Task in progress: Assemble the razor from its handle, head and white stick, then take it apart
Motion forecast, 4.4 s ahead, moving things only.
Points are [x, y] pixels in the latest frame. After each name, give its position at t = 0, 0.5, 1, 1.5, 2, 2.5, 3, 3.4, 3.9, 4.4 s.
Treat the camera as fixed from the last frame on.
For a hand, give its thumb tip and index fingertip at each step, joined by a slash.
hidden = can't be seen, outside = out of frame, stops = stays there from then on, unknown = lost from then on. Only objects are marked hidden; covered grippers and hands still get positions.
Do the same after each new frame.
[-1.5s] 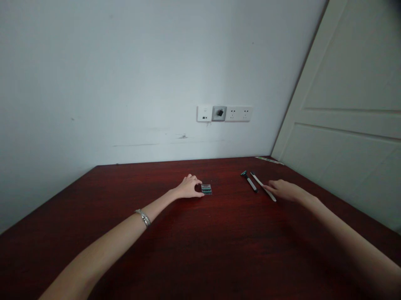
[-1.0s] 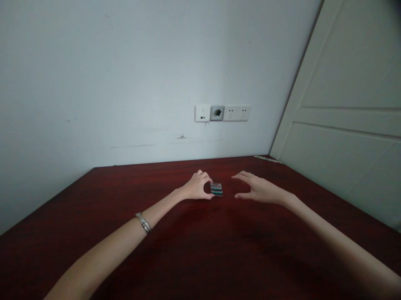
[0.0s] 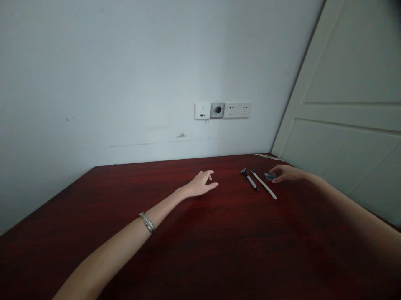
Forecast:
left hand: [218, 184]/[215, 174] [213, 184]/[211, 175] [212, 185]/[211, 177] [207, 185]/[205, 178] [188, 181]/[185, 175] [172, 183]/[169, 176] stops
right hand: [272, 182]/[268, 176] [273, 182]/[264, 176] [274, 183]/[263, 175] [271, 183]/[263, 177] [259, 164]/[255, 162] [209, 182]/[207, 177] [207, 185]/[205, 181] [208, 185]/[205, 179] [231, 171]/[228, 168] [251, 180]/[254, 181]

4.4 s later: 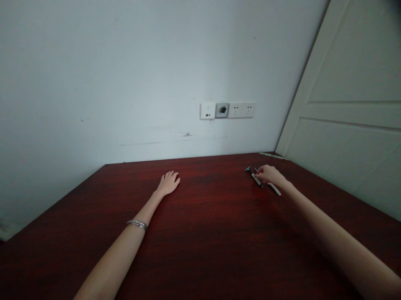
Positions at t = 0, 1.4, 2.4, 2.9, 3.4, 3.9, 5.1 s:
grey and black razor handle: [256, 179] [252, 173] [204, 173] [197, 177] [189, 186] [187, 190] [189, 191]
green and black razor head: [248, 168] [244, 163] [196, 159] [192, 162] [186, 176] [186, 179] [191, 178]
left hand: [179, 178]/[178, 174] [178, 179]/[177, 174] [204, 164]/[204, 168] [198, 169]/[198, 172] [179, 171]/[180, 179] [174, 173]/[176, 177] [192, 163]/[195, 168]
right hand: [255, 177]/[257, 178] [250, 172]/[256, 178] [204, 172]/[203, 176] [195, 182]/[200, 185] [188, 189]/[192, 190] [186, 195]/[190, 193] [262, 178]/[265, 177]

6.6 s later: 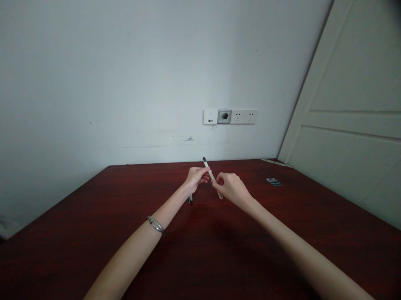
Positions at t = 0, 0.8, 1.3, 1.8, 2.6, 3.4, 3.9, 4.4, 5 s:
long white stick: [213, 179] [202, 196] [202, 196] [203, 200] stops
clear case of razor cartridges: [274, 182] [274, 182] [274, 182] [273, 181] [273, 180] [235, 178] [221, 184] [218, 185] [214, 190]
left hand: [210, 168]/[212, 172] [191, 170]/[190, 178] [191, 171]/[190, 178] [202, 174]/[201, 180] [209, 187]/[210, 189] [217, 190]/[216, 175] [220, 196]/[220, 181] [217, 193]/[215, 181] [213, 198]/[211, 187]
right hand: [214, 182]/[217, 185] [202, 199]/[205, 200] [200, 198]/[206, 201] [255, 180]/[252, 175] [280, 185]/[266, 178] [242, 184]/[230, 166] [230, 192]/[216, 172] [232, 189]/[226, 169] [239, 191]/[235, 181]

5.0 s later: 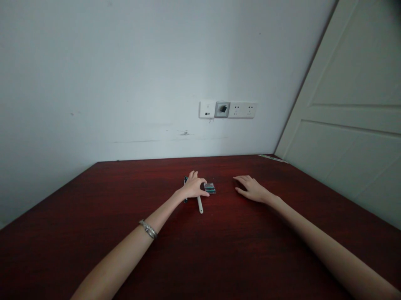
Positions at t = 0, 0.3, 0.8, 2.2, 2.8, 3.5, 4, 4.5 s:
grey and black razor handle: [186, 200] [186, 200] [186, 200] [186, 200] [186, 200] [186, 200] [186, 200] [185, 191]
left hand: [209, 197]/[207, 184] [209, 197]/[206, 184] [206, 190]/[204, 176] [165, 163]/[166, 168] [164, 166]/[163, 172] [168, 161]/[166, 165] [187, 182]/[179, 185] [187, 185]/[181, 186]
right hand: [237, 189]/[233, 178] [237, 189]/[233, 179] [235, 188]/[232, 176] [212, 191]/[206, 175] [222, 178]/[219, 174] stops

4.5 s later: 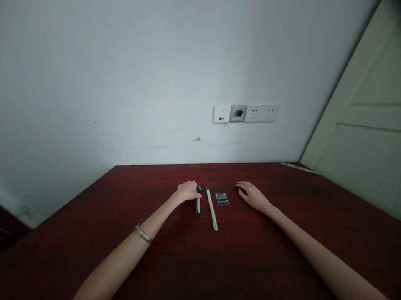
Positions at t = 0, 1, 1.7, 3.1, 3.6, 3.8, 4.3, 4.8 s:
grey and black razor handle: [198, 204] [199, 190] [210, 187] [214, 181] [221, 184] [224, 183] [214, 190] [208, 201]
green and black razor head: [200, 188] [202, 172] [211, 167] [213, 162] [215, 164] [218, 164] [208, 171] [202, 184]
left hand: [201, 197]/[194, 197] [202, 182]/[195, 188] [215, 178]/[209, 186] [217, 180]/[213, 184] [216, 181]/[215, 184] [205, 172]/[205, 177] [178, 156]/[181, 161] [170, 164]/[173, 166]
right hand: [240, 190]/[235, 186] [241, 183]/[237, 180] [212, 196]/[206, 192] [219, 181]/[215, 176] [224, 175]/[216, 179] [225, 174]/[216, 176] [210, 182]/[208, 182] [207, 185]/[203, 195]

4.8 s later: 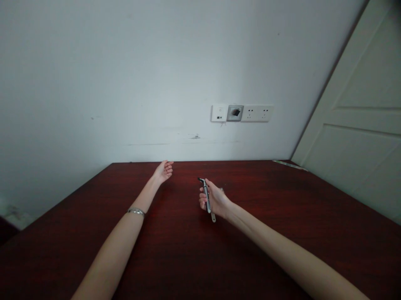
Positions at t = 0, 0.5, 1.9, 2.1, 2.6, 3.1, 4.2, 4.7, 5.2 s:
grey and black razor handle: [207, 196] [202, 198] [201, 198] [202, 198] [202, 198] [203, 194] [214, 176] [214, 170] [215, 170]
green and black razor head: [201, 179] [197, 185] [195, 188] [195, 189] stops
left hand: [169, 161]/[172, 163] [167, 163]/[171, 165] [167, 164]/[174, 167] [168, 165]/[174, 167] [167, 165]/[173, 167] [168, 165]/[174, 167] [190, 169]/[192, 175] [213, 185]/[211, 190] [215, 180]/[214, 180]
right hand: [206, 180]/[202, 189] [201, 184]/[196, 188] [198, 186]/[198, 190] [198, 187]/[198, 190] [198, 187]/[199, 190] [199, 181]/[199, 188] [214, 166]/[210, 172] [215, 165]/[213, 162] [213, 166]/[216, 165]

